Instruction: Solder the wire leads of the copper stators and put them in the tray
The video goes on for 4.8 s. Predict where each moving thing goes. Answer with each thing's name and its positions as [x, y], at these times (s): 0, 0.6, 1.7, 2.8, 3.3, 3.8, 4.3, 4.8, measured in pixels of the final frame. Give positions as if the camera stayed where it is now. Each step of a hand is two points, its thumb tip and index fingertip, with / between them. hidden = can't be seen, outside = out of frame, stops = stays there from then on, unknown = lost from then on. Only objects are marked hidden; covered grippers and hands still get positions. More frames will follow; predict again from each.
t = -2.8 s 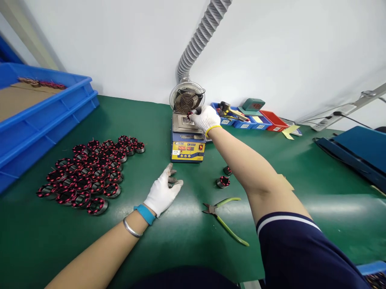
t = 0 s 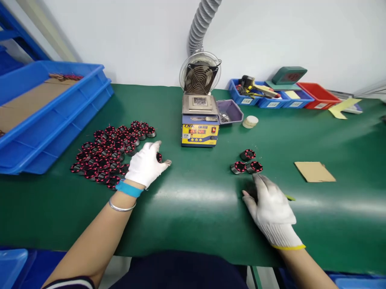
black stator with red copper windings: [158, 157] [185, 170] [188, 170] [194, 167] [197, 166] [211, 85] [201, 90] [186, 123]
left hand: [167, 159]/[158, 142] [189, 179]/[183, 156] [185, 174]/[189, 159] [193, 172]/[185, 177] [191, 165]/[184, 172] [187, 160]/[186, 164] [187, 162]/[186, 165] [182, 157]/[177, 145]
right hand: [242, 192]/[247, 171] [188, 177]/[189, 161] [190, 174]/[191, 160] [195, 172]/[198, 158] [196, 170]/[200, 157] [210, 94]/[213, 82] [202, 99]/[203, 88] [185, 123]/[190, 115]

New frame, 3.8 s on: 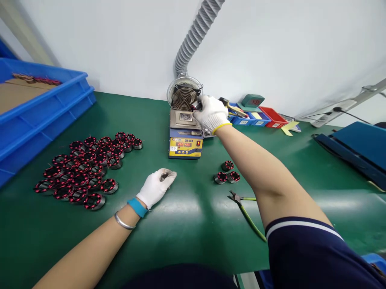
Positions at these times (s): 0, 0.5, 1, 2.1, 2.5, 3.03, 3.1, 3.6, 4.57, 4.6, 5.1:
black stator with red copper windings: [197, 105] [188, 109] [175, 138] [184, 101] [185, 99] [200, 111] [199, 113] [193, 111] [202, 110] [204, 111] [255, 167]
left hand: [176, 173]/[174, 177] [175, 175]/[175, 177] [171, 170]/[165, 158] [174, 173]/[165, 159] [173, 173]/[165, 159] [173, 173]/[164, 159] [173, 173]/[164, 159] [173, 173]/[165, 159] [173, 172]/[166, 160] [173, 172]/[166, 160] [159, 176]/[148, 162]
right hand: [195, 113]/[198, 102] [188, 116]/[189, 106] [174, 138]/[178, 130] [188, 108]/[184, 105] [189, 106]/[185, 105] [199, 110]/[199, 107] [197, 111]/[198, 109] [191, 113]/[193, 106] [201, 108]/[200, 106] [204, 110]/[202, 108] [254, 167]/[251, 164]

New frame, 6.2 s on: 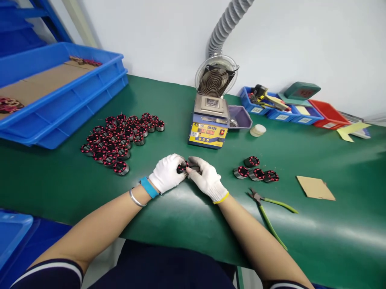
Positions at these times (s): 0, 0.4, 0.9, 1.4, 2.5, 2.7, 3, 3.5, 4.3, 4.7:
black stator with red copper windings: [183, 167] [183, 168] [189, 164] [190, 162] [221, 83] [216, 87] [219, 84] [174, 145] [218, 96] [215, 92]
left hand: [184, 170]/[184, 165] [183, 170]/[188, 153] [170, 165]/[171, 170] [182, 168]/[177, 173] [184, 173]/[186, 167] [184, 173]/[186, 168] [184, 173]/[186, 167] [179, 162]/[170, 143] [183, 169]/[177, 149] [182, 169]/[178, 149]
right hand: [187, 169]/[186, 158] [187, 171]/[189, 157] [190, 168]/[194, 155] [189, 167]/[194, 154] [218, 97]/[219, 84] [216, 97]/[215, 88] [217, 95]/[218, 81] unknown

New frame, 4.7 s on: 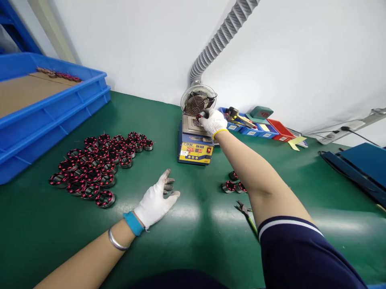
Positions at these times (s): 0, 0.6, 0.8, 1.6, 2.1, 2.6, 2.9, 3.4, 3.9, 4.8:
black stator with red copper windings: [201, 116] [201, 116] [202, 115] [275, 190] [263, 193] stops
black stator with red copper windings: [105, 199] [105, 199] [105, 199] [132, 198] [146, 197] [181, 191] [182, 186] [186, 185] [191, 183] [200, 114]
right hand: [200, 118]/[202, 114] [199, 118]/[201, 112] [200, 118]/[202, 113] [277, 190]/[273, 191] [227, 184]/[221, 177] [183, 190]/[179, 182] [182, 191]/[182, 177] [186, 188]/[187, 175] [188, 186]/[191, 174] [199, 120]/[200, 112]

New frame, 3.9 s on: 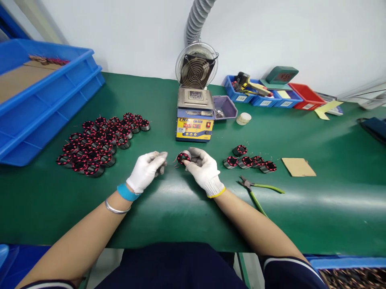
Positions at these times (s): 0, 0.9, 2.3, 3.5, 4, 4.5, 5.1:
black stator with red copper windings: [184, 158] [196, 83] [188, 105] [197, 85] [213, 150] [225, 155] [225, 155]
black stator with red copper windings: [124, 142] [124, 142] [124, 142] [124, 142] [140, 147] [155, 152] [172, 159]
left hand: [169, 154]/[165, 163] [171, 157]/[172, 162] [169, 156]/[162, 140] [171, 157]/[166, 142] [137, 144]/[127, 138] [156, 153]/[153, 145] [172, 163]/[173, 150]
right hand: [182, 161]/[187, 151] [194, 90]/[196, 81] [188, 108]/[189, 99] [196, 87]/[197, 80] [213, 148]/[210, 147] [177, 170]/[176, 158] [171, 163]/[173, 150]

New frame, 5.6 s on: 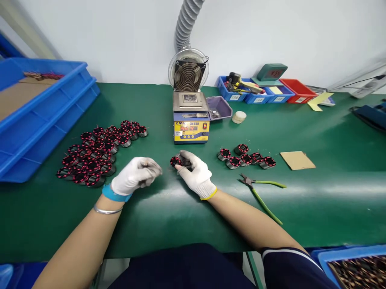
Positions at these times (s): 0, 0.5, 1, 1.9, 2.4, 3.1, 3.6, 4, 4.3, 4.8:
black stator with red copper windings: [177, 161] [177, 161] [178, 159] [187, 86] [182, 90] [159, 159] [195, 82] [193, 87] [196, 82] [195, 84]
left hand: [160, 169]/[160, 171] [154, 161]/[149, 168] [158, 163]/[158, 168] [175, 166]/[176, 168] [171, 161]/[172, 156] [168, 163]/[161, 147] [173, 164]/[164, 147] stops
right hand: [176, 165]/[178, 152] [176, 166]/[178, 151] [178, 164]/[181, 150] [191, 92]/[187, 86] [182, 95]/[184, 84] [159, 159]/[165, 158] [195, 86]/[199, 81] [192, 89]/[196, 87] [194, 88]/[197, 84] [194, 87]/[198, 84]

